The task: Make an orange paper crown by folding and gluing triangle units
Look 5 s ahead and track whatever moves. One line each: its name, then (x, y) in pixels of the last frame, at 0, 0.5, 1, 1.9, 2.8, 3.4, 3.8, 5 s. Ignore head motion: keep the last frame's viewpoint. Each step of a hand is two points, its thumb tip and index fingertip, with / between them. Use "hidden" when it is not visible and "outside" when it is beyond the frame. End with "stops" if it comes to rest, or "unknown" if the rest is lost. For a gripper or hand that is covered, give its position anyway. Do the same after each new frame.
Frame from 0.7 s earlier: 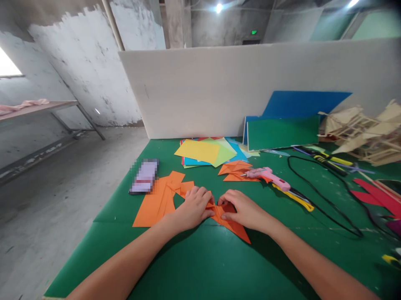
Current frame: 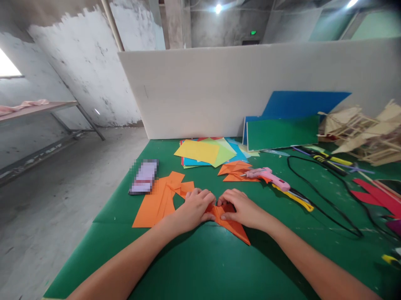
pink hot glue gun: (267, 174) (267, 174) (267, 174) (267, 174) (264, 174) (266, 168) (250, 171) (229, 190)
left hand: (217, 218)/(212, 209) (211, 215)/(210, 216) (210, 214)/(211, 216) (211, 213)/(210, 216) (214, 216)/(206, 213) (213, 216)/(208, 207) (212, 218)/(205, 210) (208, 219)/(204, 210)
right hand: (222, 217)/(221, 208) (222, 217)/(221, 208) (224, 212)/(220, 210) (220, 212)/(222, 209) (260, 181)/(271, 181) (266, 175)/(273, 175) (251, 181)/(255, 174) (238, 194)/(231, 185)

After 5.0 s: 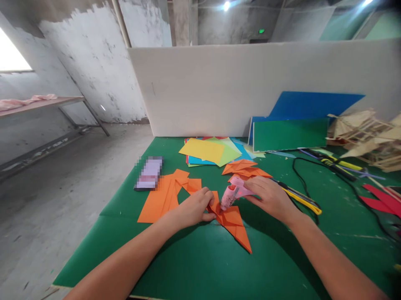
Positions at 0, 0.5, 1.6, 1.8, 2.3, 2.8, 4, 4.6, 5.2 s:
pink hot glue gun: (237, 189) (235, 192) (252, 170) (251, 170) (251, 172) (258, 176) (257, 182) stops
left hand: (214, 217)/(211, 208) (215, 216)/(211, 207) (216, 216)/(212, 205) (215, 215)/(212, 210) (219, 219)/(217, 211) (219, 219)/(217, 211) (222, 218)/(217, 212) (223, 217)/(219, 218) (218, 213)/(219, 214)
right hand: (245, 194)/(238, 185) (240, 200)/(238, 187) (249, 181)/(256, 173) (248, 183)/(254, 173) (253, 187)/(252, 177) (266, 189)/(265, 184) (234, 228)/(226, 219) (230, 220)/(225, 220) (230, 219)/(228, 221)

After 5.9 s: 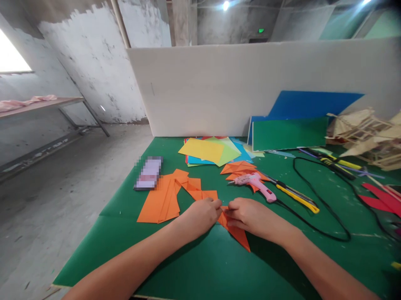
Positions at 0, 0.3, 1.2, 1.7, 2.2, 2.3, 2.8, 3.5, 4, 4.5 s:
chain of orange paper triangles: (200, 192) (200, 191) (200, 192) (198, 188) (198, 187) (197, 187) (199, 187) (196, 182) stops
folded orange paper triangle: (235, 229) (236, 230) (235, 226) (223, 210) (223, 210) (222, 208) (224, 211) (217, 207) stops
folded orange paper triangle: (237, 167) (237, 167) (237, 167) (237, 167) (237, 167) (237, 167) (235, 159) (244, 210) (244, 215) (244, 216)
left hand: (211, 216)/(215, 217) (212, 217)/(214, 218) (225, 236)/(222, 232) (218, 216)/(213, 212) (215, 212)/(211, 212) (211, 208)/(210, 211) (218, 206)/(221, 207) (219, 210)/(211, 203) (218, 208)/(219, 204) (219, 211)/(221, 205)
right hand: (229, 222)/(232, 223) (230, 222)/(236, 227) (238, 226)/(241, 235) (230, 213)/(224, 218) (253, 165)/(246, 161) (247, 161)/(242, 154) (242, 160)/(238, 158) (237, 203)/(243, 209) (237, 209)/(236, 205) (238, 209)/(232, 200)

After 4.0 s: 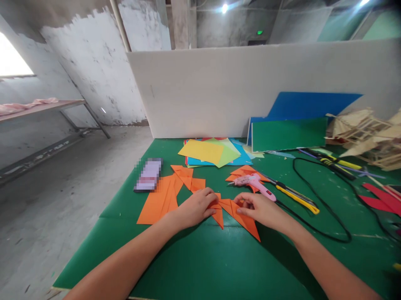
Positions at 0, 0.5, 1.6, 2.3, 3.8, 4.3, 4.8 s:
folded orange paper triangle: (216, 209) (216, 209) (215, 208) (215, 207) (214, 202) (212, 202) (215, 201)
folded orange paper triangle: (243, 217) (243, 217) (239, 225) (236, 228) stops
left hand: (218, 210)/(219, 206) (219, 212)/(220, 207) (224, 226)/(217, 208) (222, 225)/(215, 207) (213, 206)/(213, 211) (209, 197)/(210, 202) (217, 213)/(215, 213)
right hand: (237, 210)/(236, 207) (237, 210)/(232, 201) (231, 216)/(224, 207) (228, 221)/(220, 209) (226, 221)/(218, 214) (225, 222)/(218, 215) (226, 222)/(223, 211)

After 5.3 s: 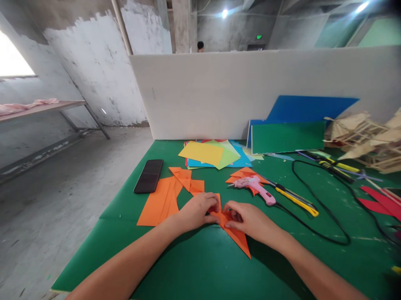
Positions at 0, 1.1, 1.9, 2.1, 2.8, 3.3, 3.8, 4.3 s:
pink hot glue gun: (254, 184) (254, 184) (237, 191) (236, 191) (239, 189) (247, 181) (231, 191) (231, 191)
left hand: (222, 223)/(218, 214) (214, 215)/(215, 212) (213, 216)/(213, 211) (213, 217)/(213, 211) (213, 217)/(213, 211) (215, 215)/(214, 210) (197, 205)/(200, 212) (141, 168)/(147, 159)
right hand: (226, 224)/(228, 218) (250, 192)/(261, 191) (244, 200)/(244, 189) (243, 199)/(242, 191) (246, 196)/(242, 186) (242, 201)/(246, 190) (229, 212)/(227, 199) (229, 210)/(227, 199)

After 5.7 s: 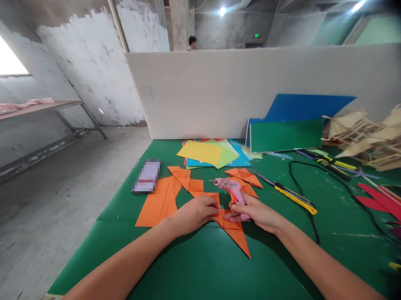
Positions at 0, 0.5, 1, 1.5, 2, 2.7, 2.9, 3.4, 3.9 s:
pink hot glue gun: (233, 188) (233, 188) (237, 184) (268, 168) (258, 169) (248, 173) stops
chain of orange paper triangles: (196, 187) (196, 187) (196, 188) (197, 189) (194, 184) (193, 184) (193, 184) (191, 182) (190, 180)
folded orange paper triangle: (214, 199) (214, 198) (213, 198) (212, 200) (207, 193) (207, 193) (205, 195) (201, 193) (197, 188)
folded orange paper triangle: (235, 228) (235, 228) (235, 228) (236, 228) (225, 222) (225, 223) (225, 222) (219, 216) (216, 209)
left hand: (218, 216)/(221, 219) (224, 225)/(222, 224) (228, 226)/(223, 225) (231, 234)/(221, 228) (216, 216)/(211, 218) (215, 215)/(217, 212) (209, 227)/(214, 221) (217, 226)/(212, 218) (213, 218)/(208, 211)
right hand: (229, 206)/(232, 203) (229, 207)/(232, 203) (233, 201)/(233, 197) (267, 180)/(270, 182) (257, 181)/(260, 175) (245, 185)/(250, 178) (245, 185)/(250, 179) (248, 186)/(250, 179) (247, 188)/(249, 180)

